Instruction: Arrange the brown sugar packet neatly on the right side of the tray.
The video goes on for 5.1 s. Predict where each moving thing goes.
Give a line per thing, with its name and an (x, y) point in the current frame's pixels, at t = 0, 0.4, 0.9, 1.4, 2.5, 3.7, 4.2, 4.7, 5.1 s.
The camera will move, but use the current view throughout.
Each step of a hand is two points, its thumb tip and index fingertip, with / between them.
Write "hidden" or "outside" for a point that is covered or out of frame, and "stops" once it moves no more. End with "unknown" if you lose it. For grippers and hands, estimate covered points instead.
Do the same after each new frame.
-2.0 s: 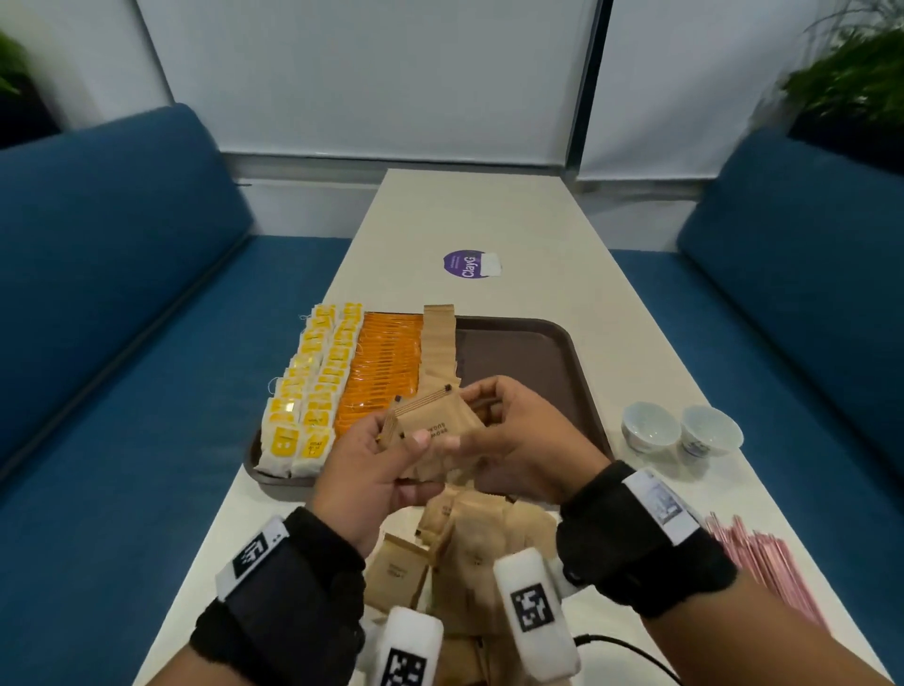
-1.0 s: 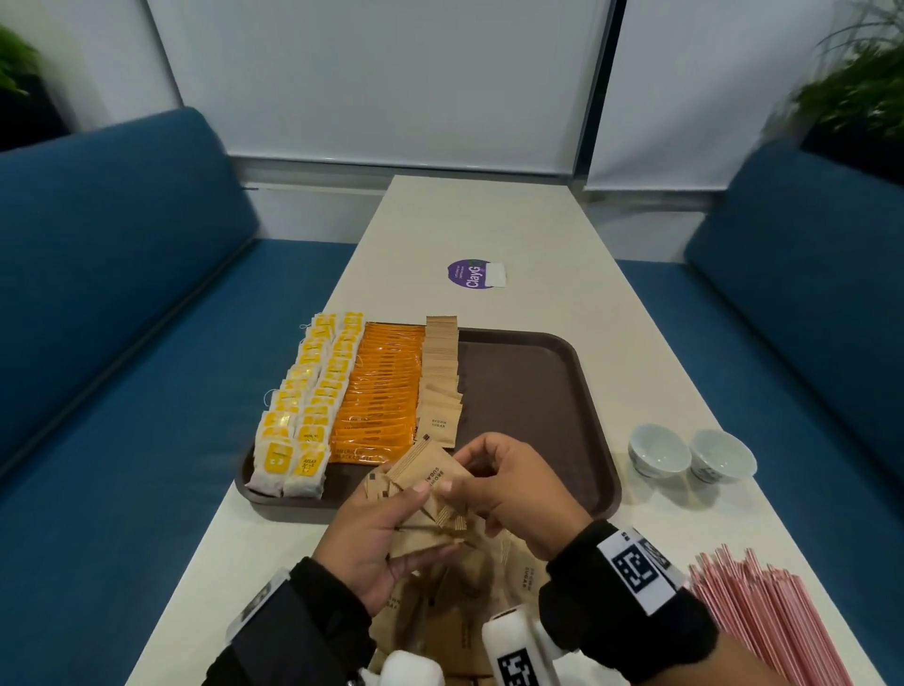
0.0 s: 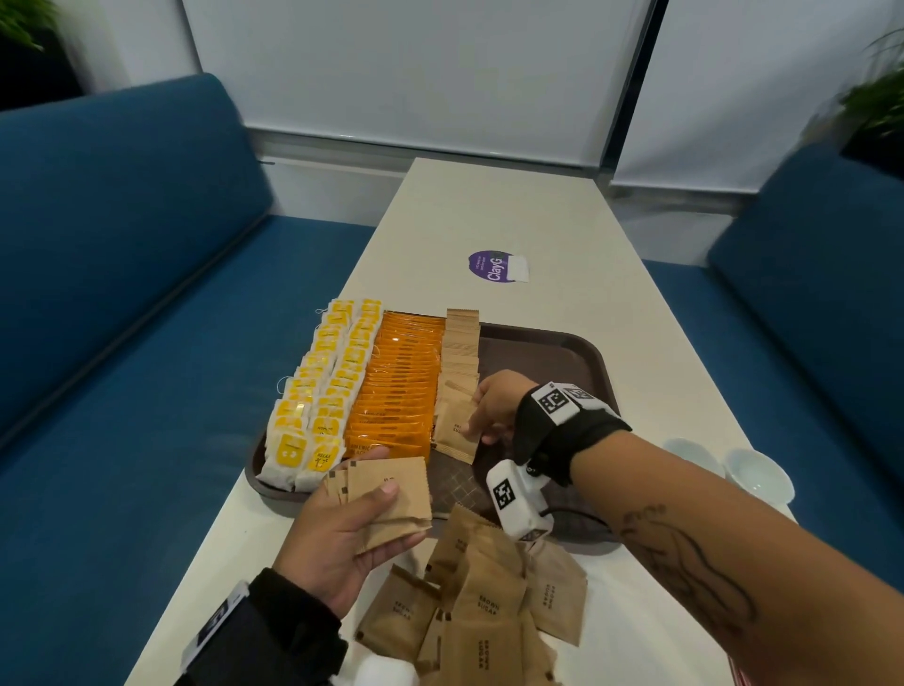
small stack of brown sugar packets: (384, 499) (381, 495) (384, 496) (385, 495) (419, 524) (379, 497) (382, 512) (363, 510) (349, 504)
brown sugar packet: hidden hidden hidden hidden (439, 466) (452, 441) hidden hidden hidden
brown sugar packet: hidden hidden hidden hidden hidden hidden (418, 492) (465, 439) (452, 458)
left hand: (398, 486)/(396, 449) (396, 482)/(394, 447) (398, 491)/(397, 449) (399, 487)/(397, 449) (424, 500)/(422, 462) (390, 487)/(389, 455) (408, 495)/(401, 456) (366, 498)/(378, 471) (349, 492)/(361, 464)
right hand: (464, 430)/(471, 419) (457, 436)/(468, 418) (471, 406)/(476, 393) (479, 396)/(477, 375) (455, 496)/(460, 473) (452, 426)/(460, 425) (431, 504)/(447, 492) (486, 428)/(482, 418) (466, 442)/(463, 436)

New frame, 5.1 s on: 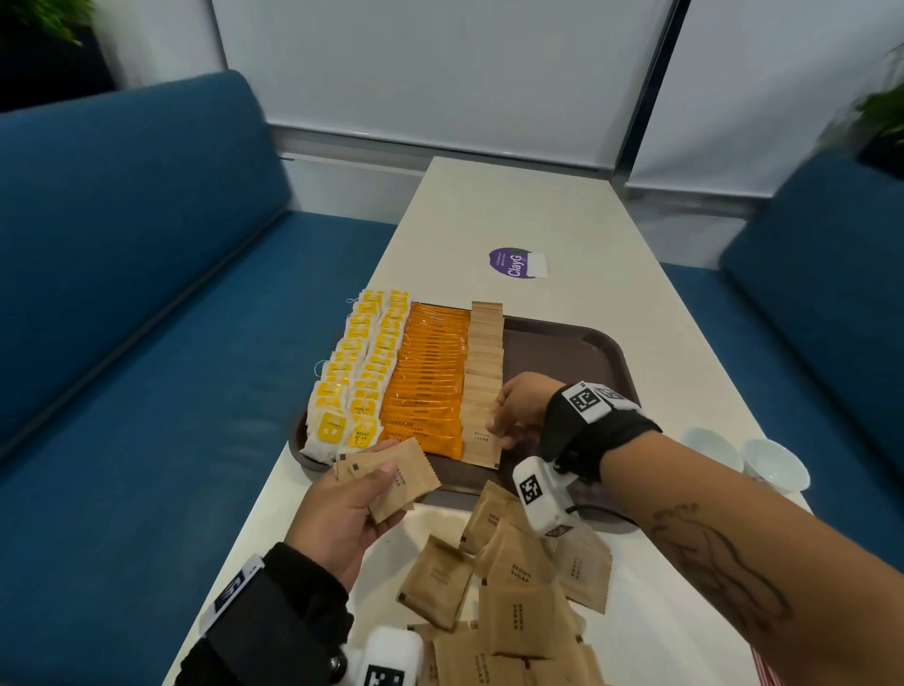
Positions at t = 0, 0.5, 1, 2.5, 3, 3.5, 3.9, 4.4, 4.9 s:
small stack of brown sugar packets: (391, 477) (405, 475) (410, 473) (415, 471) (420, 479) (407, 463) (424, 470) (462, 463) (502, 454)
brown sugar packet: hidden hidden (449, 474) (482, 443) hidden hidden hidden hidden hidden
brown sugar packet: hidden hidden hidden hidden (459, 455) (486, 446) (479, 452) hidden hidden
left hand: (392, 465)/(402, 440) (405, 465)/(409, 438) (434, 452)/(440, 436) (430, 468)/(420, 434) (425, 454)/(437, 441) (402, 455)/(401, 439) (419, 469)/(414, 453) (459, 462)/(447, 447) (433, 489)/(441, 462)
right hand: (495, 425)/(492, 420) (485, 417)/(495, 417) (452, 478)/(467, 469) (477, 399)/(492, 401) (477, 454)/(489, 451) (494, 434)/(494, 426) (483, 438)/(489, 423) (471, 471)/(472, 450) (511, 454)/(512, 444)

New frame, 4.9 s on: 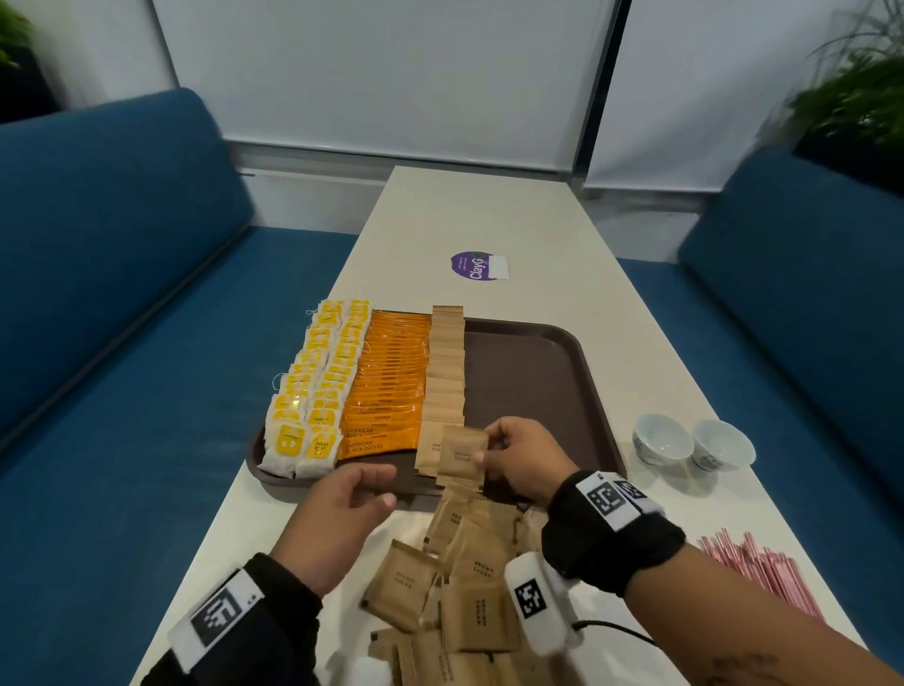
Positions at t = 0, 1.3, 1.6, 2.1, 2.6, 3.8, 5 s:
small stack of brown sugar packets: (462, 453) (442, 460) (442, 460) (442, 460) (442, 460) (442, 460) hidden
large bunch of brown sugar packets: (469, 563) (503, 586) (497, 577) (502, 564) (487, 552) (437, 523) (346, 481)
brown sugar packet: hidden hidden hidden hidden hidden (506, 470) (439, 459)
left hand: (392, 493)/(398, 465) (473, 669)/(462, 501) (476, 635)/(463, 483) (493, 605)/(475, 483) (468, 575)/(467, 504) (448, 540)/(418, 461) (342, 513)/(332, 439)
right hand: (471, 453)/(471, 443) (531, 589)/(537, 513) (510, 600)/(509, 514) (498, 592)/(502, 526) (502, 562)/(505, 528) (524, 457)/(513, 460) (437, 458)/(443, 434)

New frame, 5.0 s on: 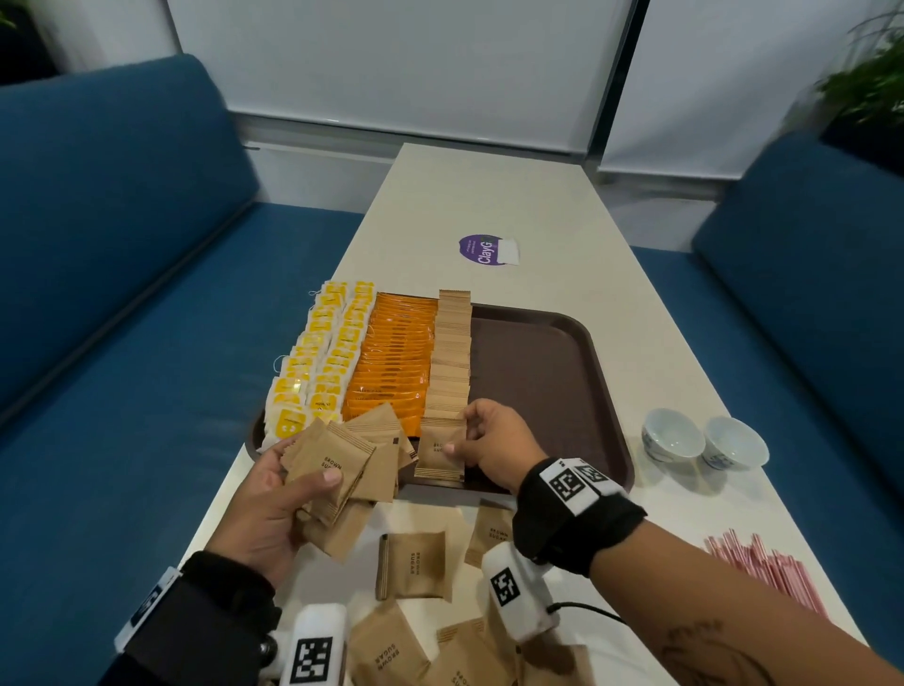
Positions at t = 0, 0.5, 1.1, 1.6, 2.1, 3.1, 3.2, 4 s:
large bunch of brown sugar packets: (346, 474) (358, 471) (412, 494) (414, 484) (398, 448) (405, 432) stops
brown sugar packet: hidden hidden (462, 447) (483, 415) (515, 291) (487, 307) (486, 296) (486, 296)
left hand: (341, 505)/(333, 426) (365, 477)/(347, 424) (424, 513)/(395, 432) (415, 486)/(392, 425) (402, 468)/(385, 401) (412, 445)/(390, 393) (410, 440)/(389, 388) (419, 433)/(383, 379)
right hand: (440, 447)/(447, 423) (440, 463)/(452, 423) (463, 427)/(469, 438) (492, 391)/(491, 386) (528, 278)/(526, 277) (494, 277)/(501, 278) (475, 282)/(484, 292) (437, 366)/(458, 374)

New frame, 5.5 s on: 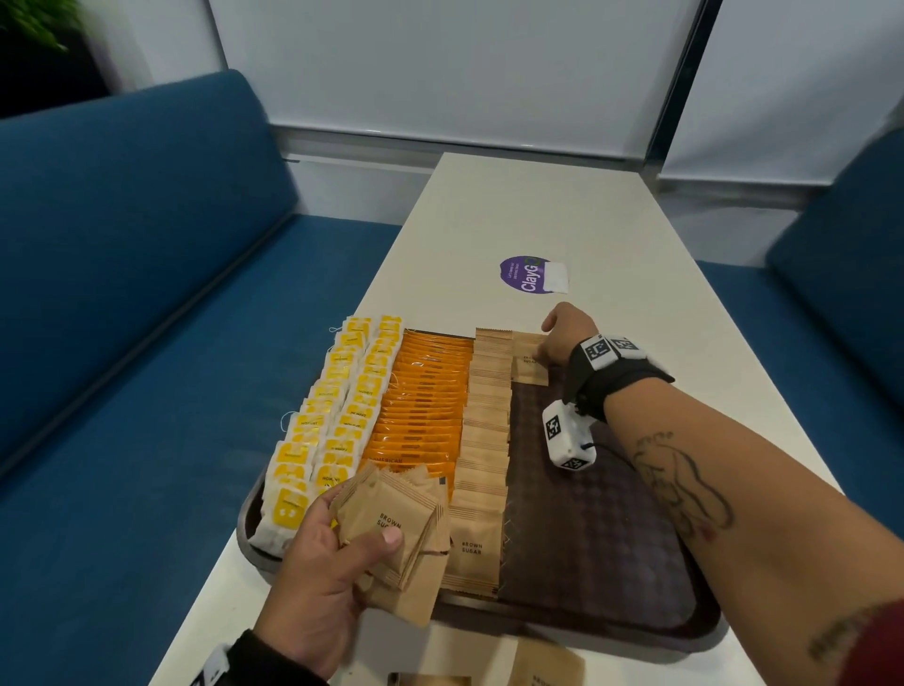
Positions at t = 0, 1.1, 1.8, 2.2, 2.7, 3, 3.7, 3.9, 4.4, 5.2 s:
large bunch of brown sugar packets: (397, 535) (420, 540) (415, 537) (413, 538) (403, 544) (402, 543) (399, 540) (405, 535) (439, 588) (441, 557)
brown sugar packet: hidden (469, 482) (554, 373) (597, 356) (555, 359) (545, 368) (530, 371) (531, 380) stops
brown sugar packet: hidden hidden hidden hidden hidden hidden hidden hidden (420, 541) (436, 472)
left hand: (404, 590)/(392, 466) (412, 519)/(401, 465) (405, 514)/(398, 465) (408, 520)/(403, 468) (393, 523)/(390, 470) unknown
right hand: (544, 351)/(548, 327) (482, 431)/(491, 439) (575, 378)/(563, 364) (610, 348)/(606, 329) (564, 363)/(559, 355) (556, 365)/(554, 356) (540, 370)/(547, 382) (509, 364)/(525, 372) (447, 538)/(442, 503) (467, 449)/(489, 441)

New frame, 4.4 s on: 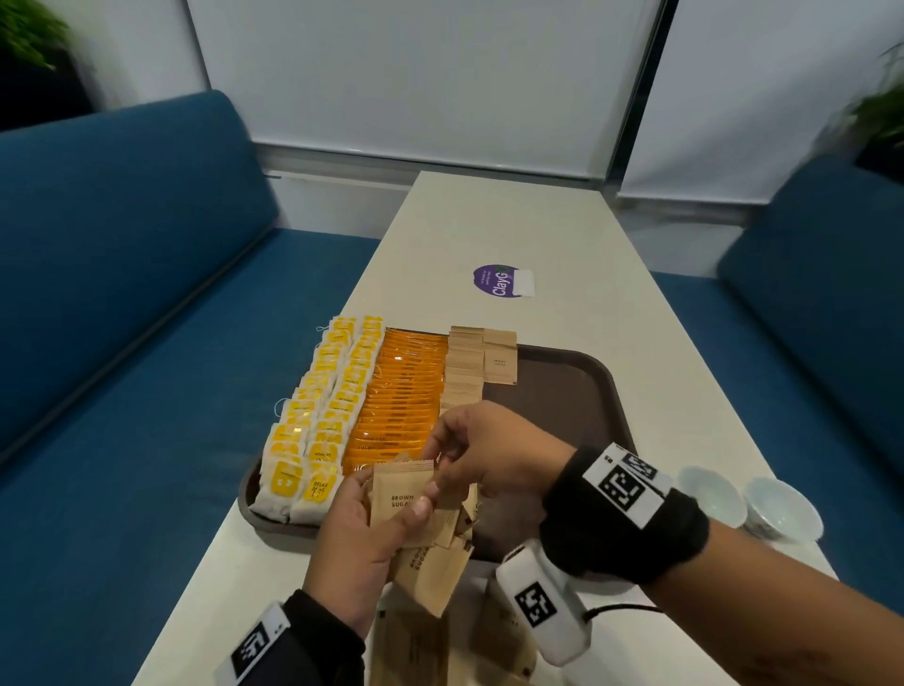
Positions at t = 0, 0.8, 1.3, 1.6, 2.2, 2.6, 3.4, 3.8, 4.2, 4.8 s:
large bunch of brown sugar packets: (420, 530) (421, 508) (412, 508) (404, 509) (414, 509) (430, 549) (424, 515) (417, 516) (422, 524) (445, 564)
brown sugar packet: (403, 495) (416, 438) (517, 374) (504, 373) (500, 371) (496, 369) (496, 369) hidden hidden hidden
brown sugar packet: hidden hidden (404, 467) (397, 469) (410, 471) (428, 490) (514, 372) (501, 377) (500, 378) (500, 391)
brown sugar packet: hidden hidden hidden hidden hidden hidden (412, 483) (402, 485) (409, 489) (430, 505)
left hand: (428, 502)/(403, 461) (429, 497)/(402, 447) (433, 506)/(397, 450) (413, 498)/(388, 451) (431, 504)/(399, 452) (446, 520)/(418, 463) (452, 508)/(416, 454) (432, 511)/(406, 457) (452, 521)/(413, 462) (474, 540)/(434, 467)
right hand: (426, 489)/(421, 461) (442, 416)/(460, 407) (529, 357)/(528, 351) (520, 361)/(519, 360) (473, 368)/(484, 370) (432, 489)/(437, 469) (526, 377)/(524, 382) (513, 378)/(519, 387) (513, 377)/(510, 380) (423, 495)/(435, 484)

